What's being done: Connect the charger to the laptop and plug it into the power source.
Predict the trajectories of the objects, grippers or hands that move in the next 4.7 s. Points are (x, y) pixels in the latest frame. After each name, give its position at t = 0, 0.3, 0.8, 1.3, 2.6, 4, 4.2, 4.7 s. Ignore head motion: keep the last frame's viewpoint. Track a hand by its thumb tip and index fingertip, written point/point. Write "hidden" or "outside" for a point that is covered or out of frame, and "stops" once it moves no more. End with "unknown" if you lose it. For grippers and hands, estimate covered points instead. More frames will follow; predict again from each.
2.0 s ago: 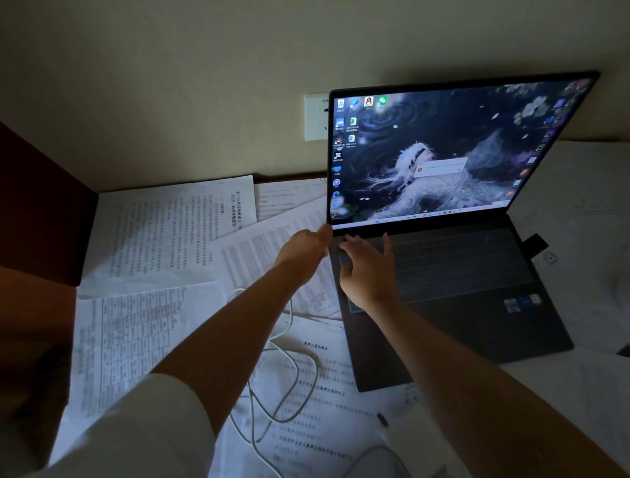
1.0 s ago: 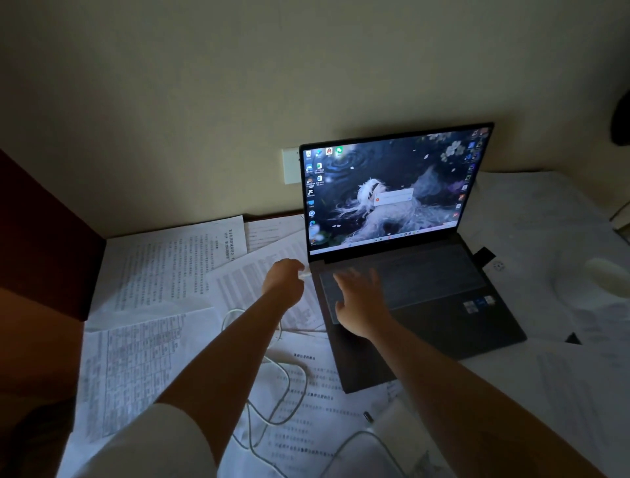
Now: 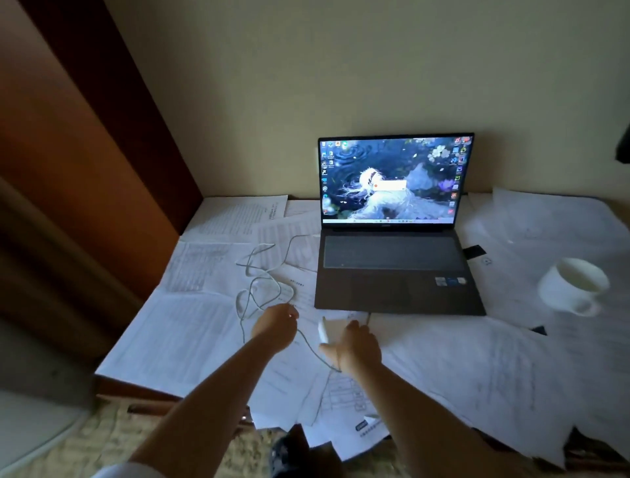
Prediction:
white charger adapter: (335, 330) (291, 266) (266, 164) (289, 154) (326, 169) (331, 173) stops
white charging cable: (264, 288) (271, 280) (242, 255) (258, 241) (284, 259) (283, 272) stops
left hand: (288, 314)/(297, 314) (253, 268)/(263, 271) (227, 175)/(233, 185) (280, 152)/(281, 172) (330, 162)/(330, 175) (337, 163)/(336, 177) stops
right hand: (318, 344)/(350, 326) (282, 275)/(295, 278) (257, 167)/(265, 177) (292, 155)/(286, 161) (309, 173)/(313, 172) (323, 162)/(326, 144) (323, 165)/(325, 145) (322, 167)/(326, 144)

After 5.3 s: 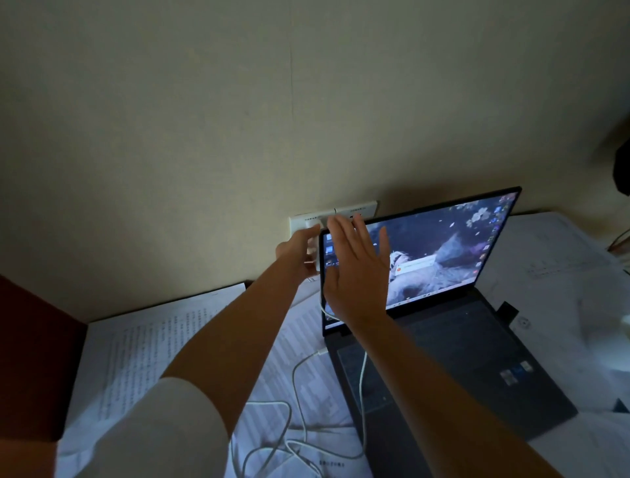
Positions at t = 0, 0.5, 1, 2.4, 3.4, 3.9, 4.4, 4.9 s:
left hand: (323, 232)/(319, 242) (318, 237)/(319, 242) (321, 233)/(322, 240) (324, 231)/(328, 255) (312, 213)/(309, 238) (309, 210)/(305, 237) (312, 215)/(310, 243) (320, 325)/(327, 325)
right hand: (334, 253)/(333, 220) (325, 247)/(326, 212) (321, 241)/(327, 213) (380, 401)/(392, 356) (361, 449)/(359, 423) (354, 444)/(356, 421) (352, 472)/(360, 430) (384, 458)/(389, 413)

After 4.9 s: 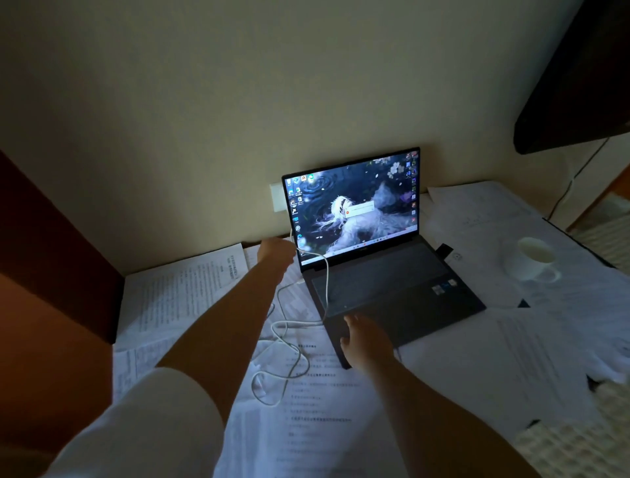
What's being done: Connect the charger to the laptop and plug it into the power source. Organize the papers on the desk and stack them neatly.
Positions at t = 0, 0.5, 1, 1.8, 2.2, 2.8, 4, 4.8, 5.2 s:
white charging cable: (287, 330) (283, 321) (288, 334) (266, 322) (272, 318) (274, 336) stops
paper with printed table and dark header: hidden outside outside outside outside outside (198, 475) outside (168, 464)
left hand: (291, 245)/(297, 247) (326, 300)/(332, 299) (336, 327)/(340, 318) (296, 304)/(297, 301) (306, 314)/(301, 309) (341, 404)/(339, 402) outside outside outside
right hand: (340, 331)/(345, 307) (372, 323)/(365, 302) (384, 329)/(372, 311) (323, 289)/(316, 279) (341, 290)/(334, 285) (381, 361)/(368, 358) outside outside outside

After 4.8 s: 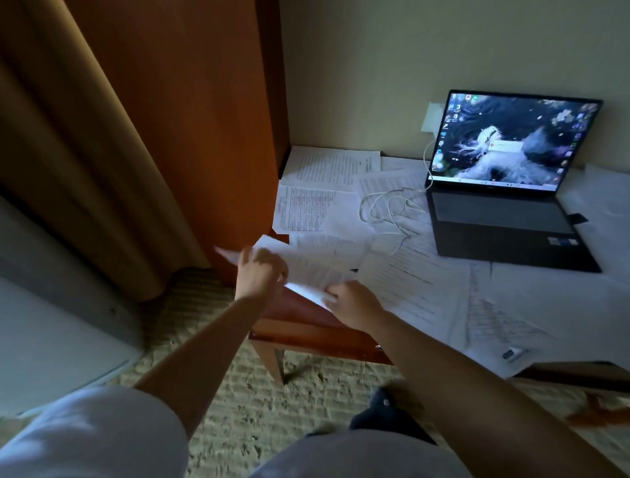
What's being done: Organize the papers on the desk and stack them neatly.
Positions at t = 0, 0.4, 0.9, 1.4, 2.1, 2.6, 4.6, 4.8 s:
paper with printed table and dark header: (300, 271) (304, 244) (296, 285) (304, 280) (361, 299) (384, 252) stops
printed paper with bold headings: (413, 291) (413, 291) (413, 291) (417, 283) (423, 294) (412, 297) (355, 317) (338, 317)
left hand: (280, 276)/(284, 267) (276, 261)/(268, 270) (263, 300)/(256, 294) (268, 306)/(265, 270) (310, 315)/(316, 306) (369, 290)/(371, 292) (324, 291)/(323, 290) (302, 295)/(300, 289)
right hand: (320, 297)/(334, 307) (352, 266)/(345, 259) (358, 304)/(374, 283) (389, 277)/(384, 296) (401, 318)/(396, 316) (414, 284)/(412, 304) (423, 279)/(422, 281) (387, 295)/(388, 292)

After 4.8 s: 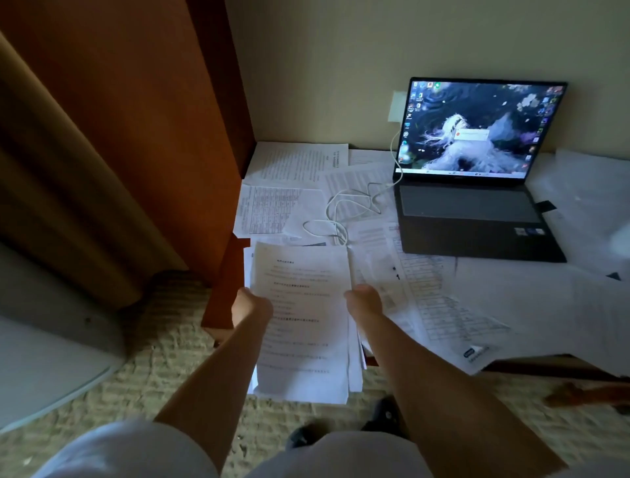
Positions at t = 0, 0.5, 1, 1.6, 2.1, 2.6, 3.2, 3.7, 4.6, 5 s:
printed paper with bold headings: (303, 320) (296, 309) (280, 316) (234, 307) (249, 216) (265, 228) (350, 290) (422, 325) (419, 376) (409, 437)
printed paper with short paragraph: (541, 307) (541, 307) (541, 307) (541, 307) (541, 307) (541, 307) (541, 307) (532, 308) (457, 305) (410, 339)
left hand: (258, 303)/(257, 297) (250, 308)/(244, 296) (246, 302)/(249, 291) (196, 268)/(210, 263) (215, 232)/(203, 217) (244, 248)/(240, 249) (310, 308)/(321, 309) (383, 342)/(397, 341) (402, 369)/(395, 359) (382, 365)/(387, 364)
right hand: (348, 297)/(352, 293) (327, 298)/(337, 285) (309, 299)/(312, 292) (268, 276)/(270, 275) (286, 228)/(297, 202) (307, 251)/(317, 228) (424, 334)/(431, 312) (502, 320)/(502, 290) (507, 341)/(482, 330) (504, 370)/(503, 379)

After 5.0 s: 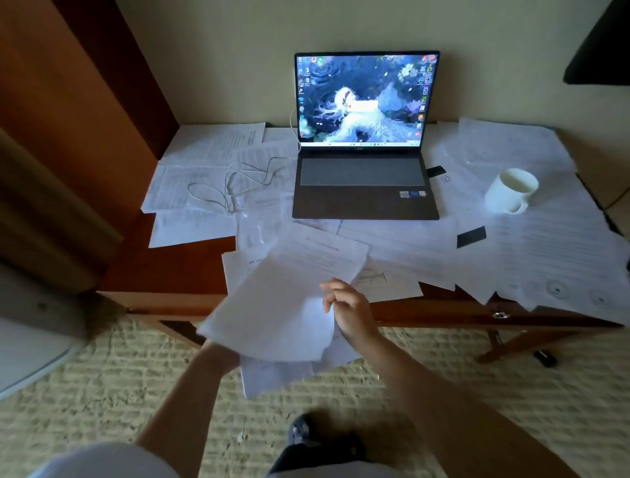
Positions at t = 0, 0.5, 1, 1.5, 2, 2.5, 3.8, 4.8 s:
printed paper with short paragraph: (290, 294) (300, 314) (300, 305) (302, 202) (315, 206) (316, 201) (343, 268) (344, 301)
white printed paper: (408, 251) (408, 251) (408, 251) (408, 251) (408, 251) (408, 251) (424, 249) (456, 252)
left hand: (248, 313)/(258, 313) (240, 294)/(254, 302) (257, 298)/(255, 288) (253, 217)/(250, 207) (280, 185)/(274, 178) (278, 204)/(275, 201) (332, 287)/(327, 276) (326, 346)/(304, 305)
right hand: (343, 308)/(327, 313) (334, 298)/(334, 285) (324, 292)/(334, 264) (349, 206)/(352, 185) (361, 197)/(377, 175) (359, 225)/(371, 203) (428, 275)/(431, 278) (524, 296)/(517, 279)

